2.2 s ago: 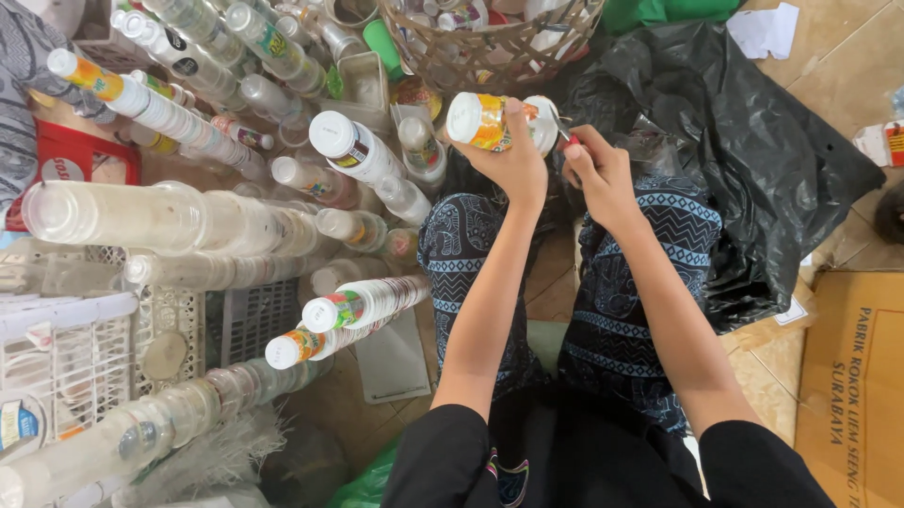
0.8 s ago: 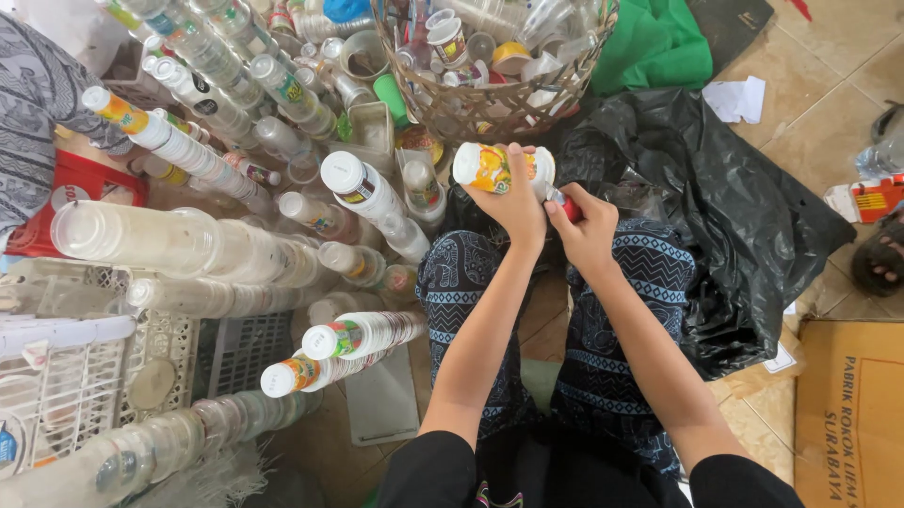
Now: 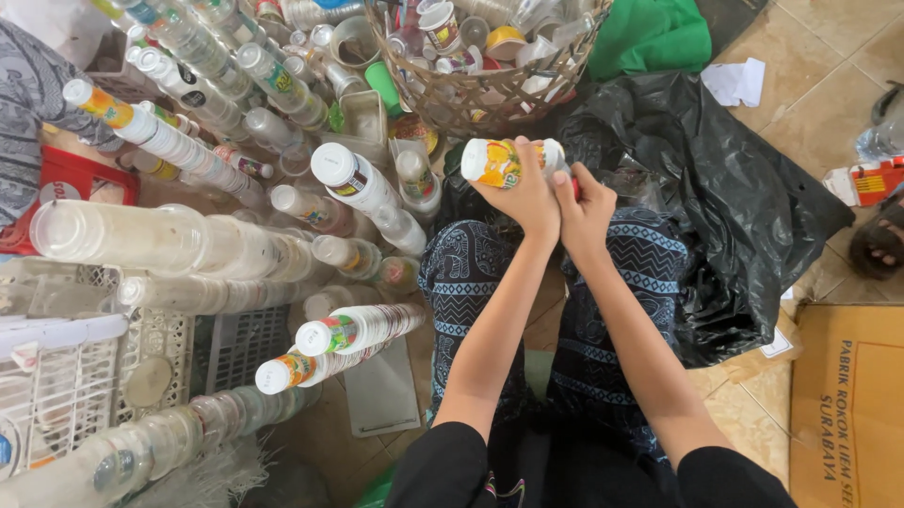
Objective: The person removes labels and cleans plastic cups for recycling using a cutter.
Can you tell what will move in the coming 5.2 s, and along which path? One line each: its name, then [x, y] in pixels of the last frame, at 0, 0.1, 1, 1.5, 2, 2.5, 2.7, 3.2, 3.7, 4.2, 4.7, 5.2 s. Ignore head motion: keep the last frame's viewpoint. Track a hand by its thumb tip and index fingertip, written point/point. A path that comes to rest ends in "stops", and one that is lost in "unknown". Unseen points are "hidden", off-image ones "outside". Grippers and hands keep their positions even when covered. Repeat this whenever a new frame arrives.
white plastic cup with orange label: [508, 162] [497, 161] [506, 158] [510, 155] [513, 157] [507, 158] [497, 162] [479, 142] [495, 132] [492, 142] [497, 146] [490, 150]
left hand: [520, 140]/[487, 143] [506, 139]/[478, 143] [518, 136]/[485, 137] [519, 134]/[488, 136] [524, 136]/[494, 140] [523, 138]/[490, 136] [515, 142]/[483, 140] [508, 126]/[464, 111] [505, 123]/[467, 94] [511, 124]/[472, 117] [517, 127]/[474, 126] [506, 132]/[466, 126]
right hand: [554, 174]/[572, 191] [549, 183]/[566, 197] [562, 184]/[580, 200] [555, 180]/[572, 194] [563, 167]/[567, 194] [560, 164]/[558, 195] [600, 132]/[586, 170] [577, 146]/[546, 165] [549, 181]/[557, 187] [540, 187]/[566, 188] [544, 181]/[568, 189] [540, 189]/[564, 192]

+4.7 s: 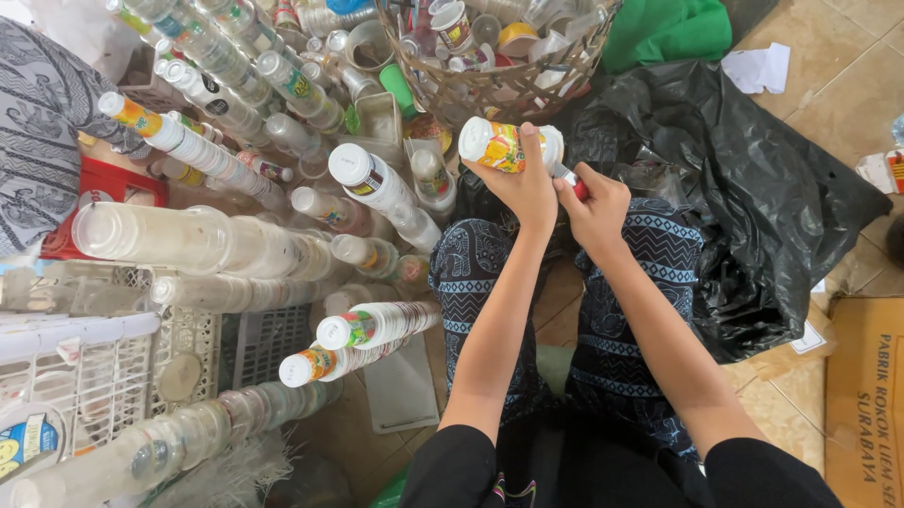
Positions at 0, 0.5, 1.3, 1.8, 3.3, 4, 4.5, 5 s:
white plastic cup with orange label: [507, 147] [500, 151] [514, 159] [493, 155] [529, 133] [508, 124] [506, 137] [514, 139]
red cutter knife: [578, 186] [575, 190] [581, 180] [569, 183] [595, 181] [585, 179] [570, 187] [576, 177]
left hand: [527, 128]/[484, 128] [515, 133]/[476, 128] [534, 141]/[493, 140] [505, 136]/[457, 138] [555, 127]/[518, 107] [524, 122]/[486, 99] [502, 133]/[481, 124] [516, 134]/[486, 128]
right hand: [554, 181]/[579, 188] [551, 189]/[575, 191] [561, 168]/[576, 187] [549, 176]/[566, 187] [567, 164]/[567, 178] [570, 166]/[564, 149] [546, 185]/[569, 187] [557, 168]/[577, 184]

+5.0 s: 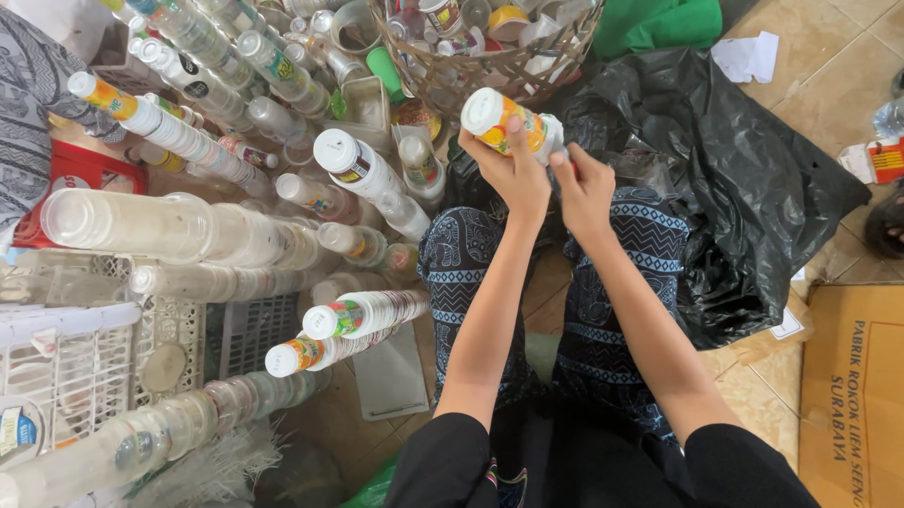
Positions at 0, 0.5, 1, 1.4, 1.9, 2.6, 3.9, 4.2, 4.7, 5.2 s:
white plastic cup with orange label: [508, 126] [516, 123] [526, 122] [521, 120] [522, 119] [534, 124] [507, 120] [435, 128] [460, 127] [457, 129]
red cutter knife: [571, 165] [577, 162] [592, 166] [591, 169] [595, 173] [604, 167] [573, 187] [584, 152] [541, 139] [532, 172]
left hand: [511, 120]/[480, 113] [522, 113]/[487, 109] [547, 119]/[497, 100] [555, 112]/[501, 92] [547, 107]/[504, 89] [561, 121]/[528, 88] [539, 117]/[483, 70] [473, 121]/[411, 76] [493, 122]/[450, 101] [477, 112]/[438, 112]
right hand: [552, 156]/[572, 173] [572, 135]/[569, 170] [569, 148]/[564, 159] [561, 158]/[555, 160] [558, 166]/[559, 167] [571, 155]/[571, 155] [553, 155]/[552, 168] [570, 120]/[566, 130] [516, 133]/[515, 116] [510, 171]/[533, 176]

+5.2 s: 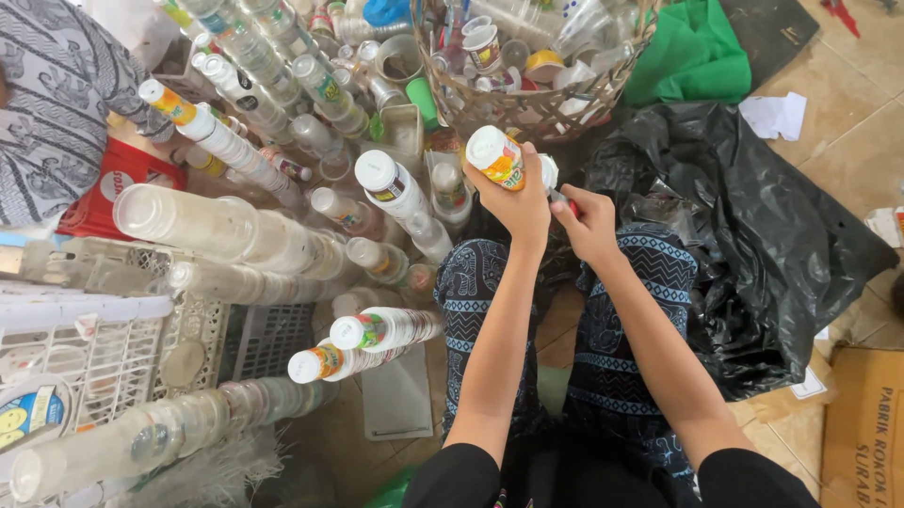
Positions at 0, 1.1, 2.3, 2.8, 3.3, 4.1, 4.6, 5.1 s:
white plastic cup with orange label: [506, 161] [532, 159] [494, 164] [491, 171] [503, 172] [513, 172] [534, 170] [518, 186]
red cutter knife: [571, 206] [597, 208] [585, 191] [559, 209] [567, 209] [586, 210] [600, 214] [601, 193]
left hand: [528, 146]/[489, 144] [560, 147]/[520, 138] [525, 148]/[496, 140] [499, 148]/[475, 149] [509, 152]/[490, 153] [536, 151]/[512, 150] [560, 160]/[529, 147] [544, 183]/[532, 172]
right hand: [550, 203]/[570, 210] [595, 182]/[579, 192] [559, 178]/[559, 178] [534, 210]/[556, 209] [546, 203]/[569, 211] [578, 191]/[567, 199] [573, 202]/[572, 211] [577, 175]/[575, 183]

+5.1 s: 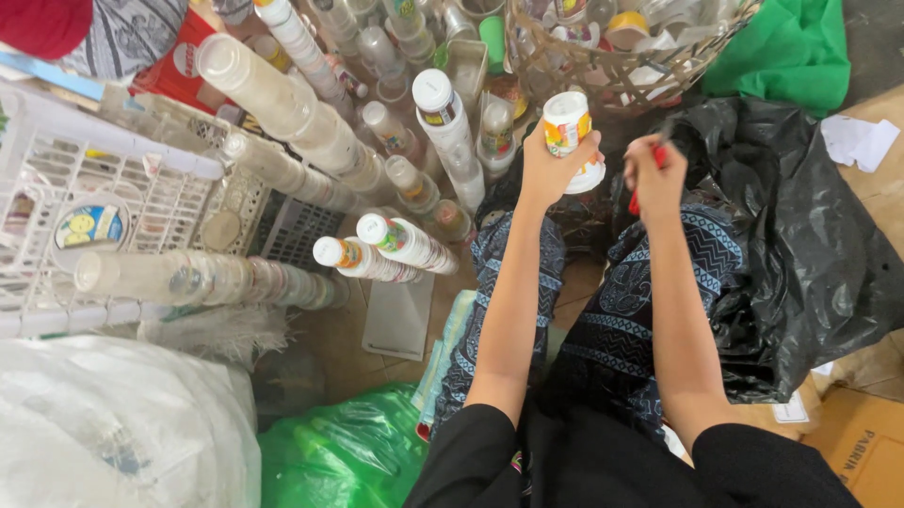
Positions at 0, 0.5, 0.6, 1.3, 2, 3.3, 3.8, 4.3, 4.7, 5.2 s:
white plastic cup with orange label: [569, 135] [577, 129] [594, 125] [619, 60] [651, 66] [698, 86] [656, 21] [675, 20] [652, 40] [648, 35]
red cutter knife: [651, 168] [660, 147] [650, 130] [666, 132] [707, 131] [718, 131] [706, 112] [706, 101] [695, 111] [691, 114]
left hand: [596, 137]/[587, 124] [607, 122]/[589, 105] [622, 126]/[592, 95] [619, 72]/[602, 4] [662, 91]/outside [658, 104]/[666, 56] [652, 69]/[647, 34] [667, 75]/[674, 47] [665, 89]/[668, 70] [657, 80]/[668, 78]
right hand: [632, 144]/[627, 152] [633, 129]/[632, 122] [628, 126]/[633, 103] [684, 78]/[671, 64] [672, 103]/[670, 101] [754, 81]/[730, 92] [765, 63]/[716, 47] [696, 80]/[688, 92] [674, 93]/[687, 105] [666, 101]/[683, 108]

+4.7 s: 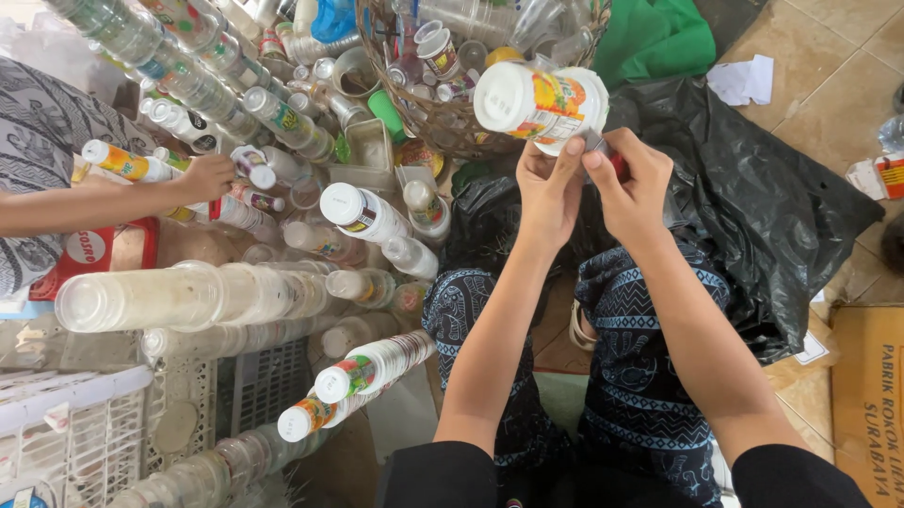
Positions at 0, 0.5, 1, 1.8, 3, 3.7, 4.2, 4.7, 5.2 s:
white plastic cup with orange label: [541, 103] [535, 102] [532, 111] [522, 106] [557, 95] [544, 82] [526, 82] [555, 74] [564, 78]
red cutter knife: [612, 159] [608, 161] [604, 163] [599, 153] [632, 166] [633, 167] [628, 168] [642, 174] [662, 183]
left hand: [573, 145]/[568, 124] [563, 141]/[571, 133] [563, 145]/[570, 132] [547, 145]/[560, 131] [571, 142]/[592, 127] [553, 129]/[581, 113] [535, 130]/[556, 127] [564, 131]/[570, 115] [557, 136]/[559, 114]
right hand: [585, 151]/[601, 153] [580, 159]/[597, 155] [580, 148]/[600, 168] [580, 146]/[594, 161] [609, 161]/[636, 120] [602, 158]/[620, 117] [597, 156]/[612, 115] [604, 170]/[623, 123] [598, 178]/[613, 135]

